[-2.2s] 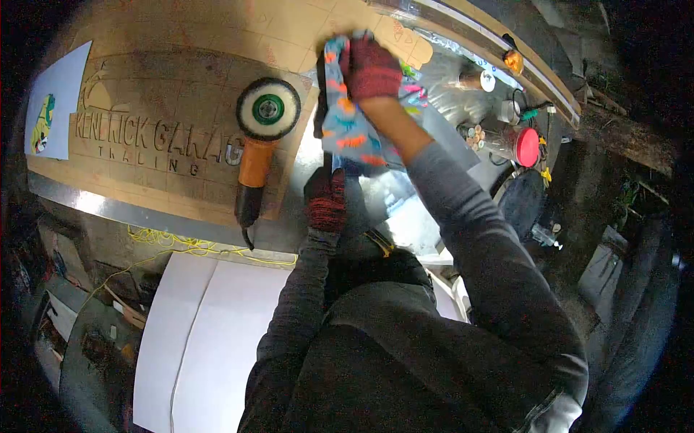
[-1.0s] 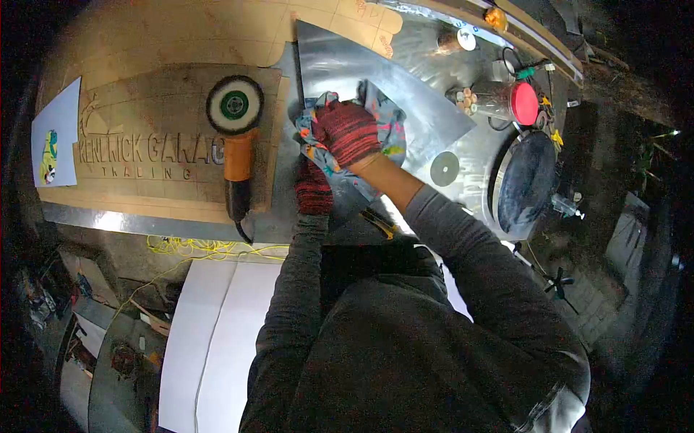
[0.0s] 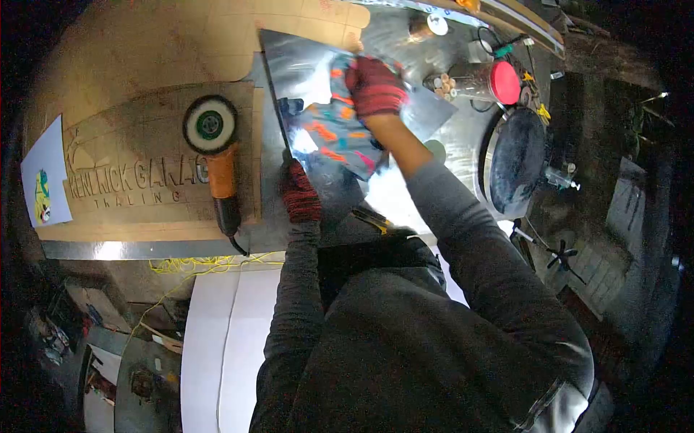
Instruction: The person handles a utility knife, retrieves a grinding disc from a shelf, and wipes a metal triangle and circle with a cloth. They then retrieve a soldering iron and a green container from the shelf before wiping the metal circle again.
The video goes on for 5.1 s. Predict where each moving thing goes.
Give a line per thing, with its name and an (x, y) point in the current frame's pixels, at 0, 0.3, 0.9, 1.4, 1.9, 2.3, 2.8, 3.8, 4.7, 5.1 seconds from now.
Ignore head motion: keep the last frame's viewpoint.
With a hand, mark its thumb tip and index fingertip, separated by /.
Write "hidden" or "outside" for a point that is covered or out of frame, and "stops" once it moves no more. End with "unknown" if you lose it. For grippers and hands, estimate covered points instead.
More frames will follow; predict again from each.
colorful patterned cloth: (342, 124) (401, 142) (424, 139) (384, 188) (367, 179) (336, 192) (327, 208) (339, 213) (354, 213) (370, 204)
triangular metal sheet: (331, 103) (335, 112) (333, 123) (343, 115) (348, 125) (367, 109) (359, 112) (346, 134) (345, 133) (346, 125)
left hand: (289, 178)/(292, 173) (290, 169)/(281, 168) (291, 169)/(281, 158) (293, 167)/(288, 154) (294, 166)/(286, 151) (295, 160)/(288, 149) (308, 161)/(307, 149) (298, 168)/(291, 153) (286, 160)/(281, 151) (292, 168)/(290, 149)
right hand: (352, 70)/(359, 72) (423, 97)/(425, 103) (443, 101)/(444, 104) (351, 186)/(358, 183) (352, 179)/(361, 173) (314, 152)/(324, 147) (297, 177)/(309, 170) (330, 191)/(340, 186) (323, 212)/(329, 203) (338, 198)/(344, 193)

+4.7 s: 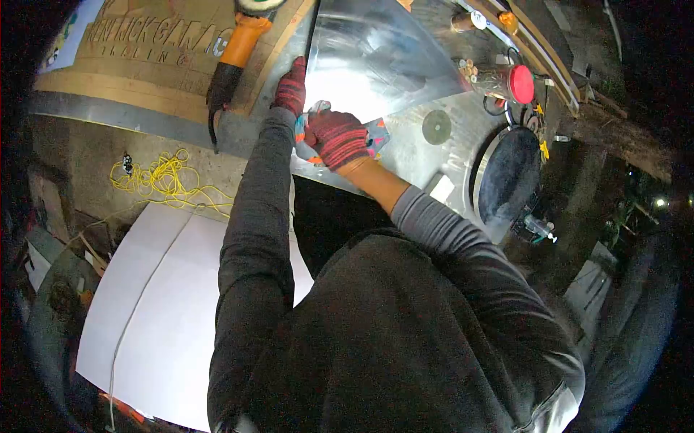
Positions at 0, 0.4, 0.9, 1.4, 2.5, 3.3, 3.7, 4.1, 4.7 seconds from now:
colorful patterned cloth: (347, 139) (367, 135) (427, 100) (374, 115) (363, 8) (332, 22) outside (420, 96) (333, 122)
triangular metal sheet: (367, 67) (368, 60) (359, 65) (361, 56) (364, 68) (365, 66) (360, 56) (355, 58) (366, 63)
left hand: (301, 67)/(299, 64) (303, 77)/(310, 59) (299, 79)/(306, 61) (298, 77)/(301, 64) (301, 77)/(297, 66) (310, 79)/(309, 69) (313, 67)/(312, 81) (302, 75)/(304, 73) (308, 71)/(305, 67)
right hand: (316, 123)/(325, 120) (337, 114)/(344, 115) (452, 70)/(454, 77) (391, 97)/(392, 101) outside outside outside (449, 58)/(450, 64) (318, 123)/(325, 122)

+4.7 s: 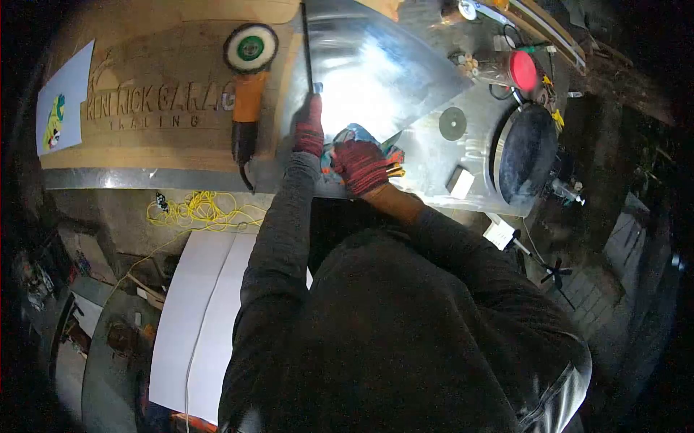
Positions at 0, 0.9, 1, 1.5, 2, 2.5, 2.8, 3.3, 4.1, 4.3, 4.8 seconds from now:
colorful patterned cloth: (352, 152) (358, 197) (381, 201) (538, 217) (537, 256) (564, 251) (567, 202) (543, 148) (526, 165) (535, 150) (544, 189)
triangular metal sheet: (369, 78) (371, 80) (369, 73) (385, 81) stops
left hand: (318, 106)/(313, 99) (321, 104)/(338, 105) (304, 118)/(308, 108) (521, 233)/(530, 201) (533, 259)/(537, 245) (535, 220)/(530, 211) (507, 169)/(493, 155) (494, 163)/(484, 155) (489, 156)/(485, 148) (502, 158)/(494, 153) (508, 160)/(500, 155)
right hand: (340, 156)/(346, 153) (348, 198)/(353, 190) (389, 197)/(395, 184) (534, 258)/(541, 241) (542, 264)/(543, 252) (583, 249)/(585, 243) (579, 201)/(580, 194) (551, 129)/(554, 124) (517, 161)/(514, 154) (542, 118)/(539, 111) (550, 175)/(553, 170)

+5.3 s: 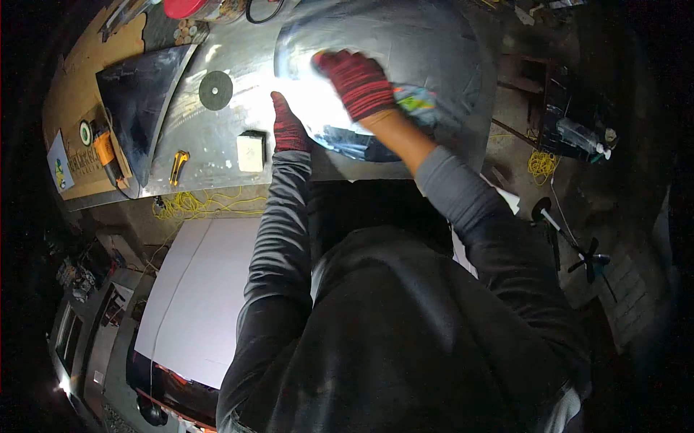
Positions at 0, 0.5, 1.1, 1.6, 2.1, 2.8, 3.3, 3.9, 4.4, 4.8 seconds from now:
colorful patterned cloth: (401, 100) (404, 142) (383, 93) (370, 63) (462, 88) (402, 149) (390, 161) (437, 134) (476, 47) (405, 12)
left hand: (271, 95)/(298, 84) (273, 94)/(299, 85) (273, 98)/(294, 85) (283, 86)/(298, 90) (281, 86)/(295, 81) (283, 86)/(303, 82) (282, 88)/(294, 88) (282, 87)/(300, 82) (285, 83)/(301, 79) (263, 96)/(290, 91)
right hand: (327, 67)/(326, 62) (343, 148)/(338, 142) (291, 87)/(288, 82) (282, 40)/(275, 29) (460, 33)/(464, 19) (389, 111)/(395, 105) (337, 145)/(336, 138) (445, 127)/(449, 113) (442, 9)/outside (307, 10)/(301, 2)

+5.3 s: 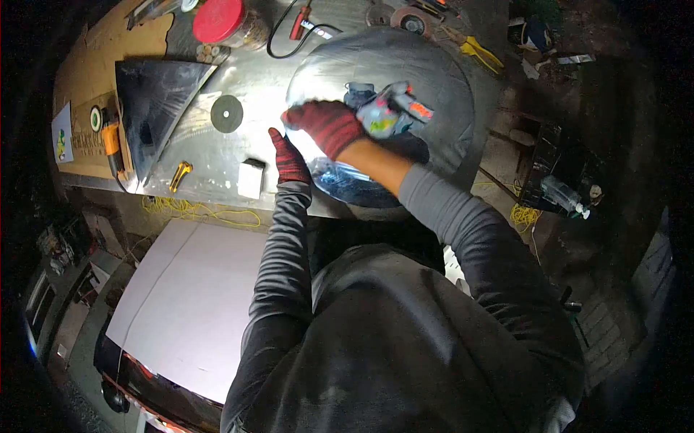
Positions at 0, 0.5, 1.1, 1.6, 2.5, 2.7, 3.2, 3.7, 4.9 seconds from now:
colorful patterned cloth: (385, 110) (472, 124) (421, 64) (339, 128) (257, 104) stops
round metal sheet: (380, 117) (382, 131) (374, 145) stops
yellow-handled tin snips: (477, 52) (477, 52) (477, 52) (477, 52) (477, 52) (475, 52) (471, 50) (378, 29) (361, 37)
brown flap disc: (411, 23) (411, 23) (411, 23) (411, 23) (411, 23) (411, 23) (411, 23) (412, 23) (376, 20)
small dark cutting disc: (378, 15) (378, 15) (378, 15) (378, 15) (378, 15) (378, 15) (384, 13) (393, 9) hidden
left hand: (268, 131)/(301, 118) (284, 133)/(308, 130) (284, 179)/(279, 173) (252, 232)/(255, 224) (315, 189)/(319, 184) (304, 159)/(302, 150) (398, 19)/(355, 16) (388, 11)/(378, 11) (372, 16)/(361, 20)
right hand: (293, 121)/(296, 115) (440, 93)/(446, 82) (456, 139)/(465, 107) (307, 197)/(315, 176) (277, 44)/(283, 37) (462, 51)/(470, 17) (478, 70)/(489, 52) (421, 24)/(430, 6) (406, 27)/outside

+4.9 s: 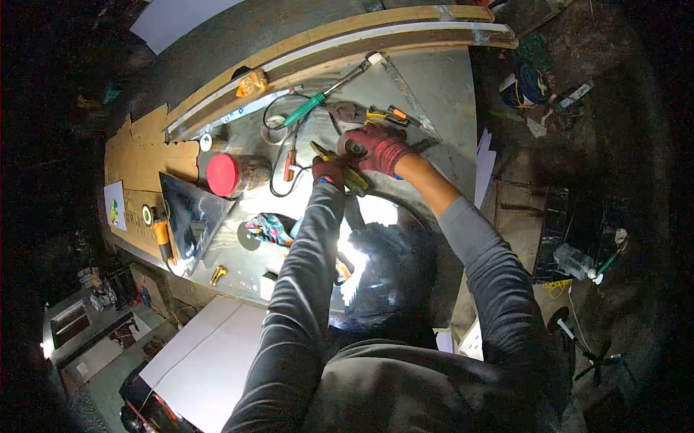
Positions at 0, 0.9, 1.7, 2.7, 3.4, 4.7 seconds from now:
yellow-handled tin snips: (342, 169) (278, 262) (277, 388) (284, 400) (274, 401) outside
brown flap disc: (355, 146) (297, 232) (298, 357) (296, 393) (287, 394) outside
dark shears with yellow-black handles: (360, 113) (372, 124) (262, 355) (272, 388) (262, 391) hidden
small red-handled tool: (290, 166) (290, 166) (290, 166) (292, 165) (266, 175) outside
left hand: (343, 151)/(338, 153) (277, 255)/(280, 235) (278, 389)/(272, 373) (273, 400)/(274, 384) (265, 402)/(266, 388) outside
right hand: (363, 165)/(351, 132) (382, 149)/(388, 127) (304, 398)/(289, 374) (275, 155)/(296, 148) (254, 155)/(252, 163) outside

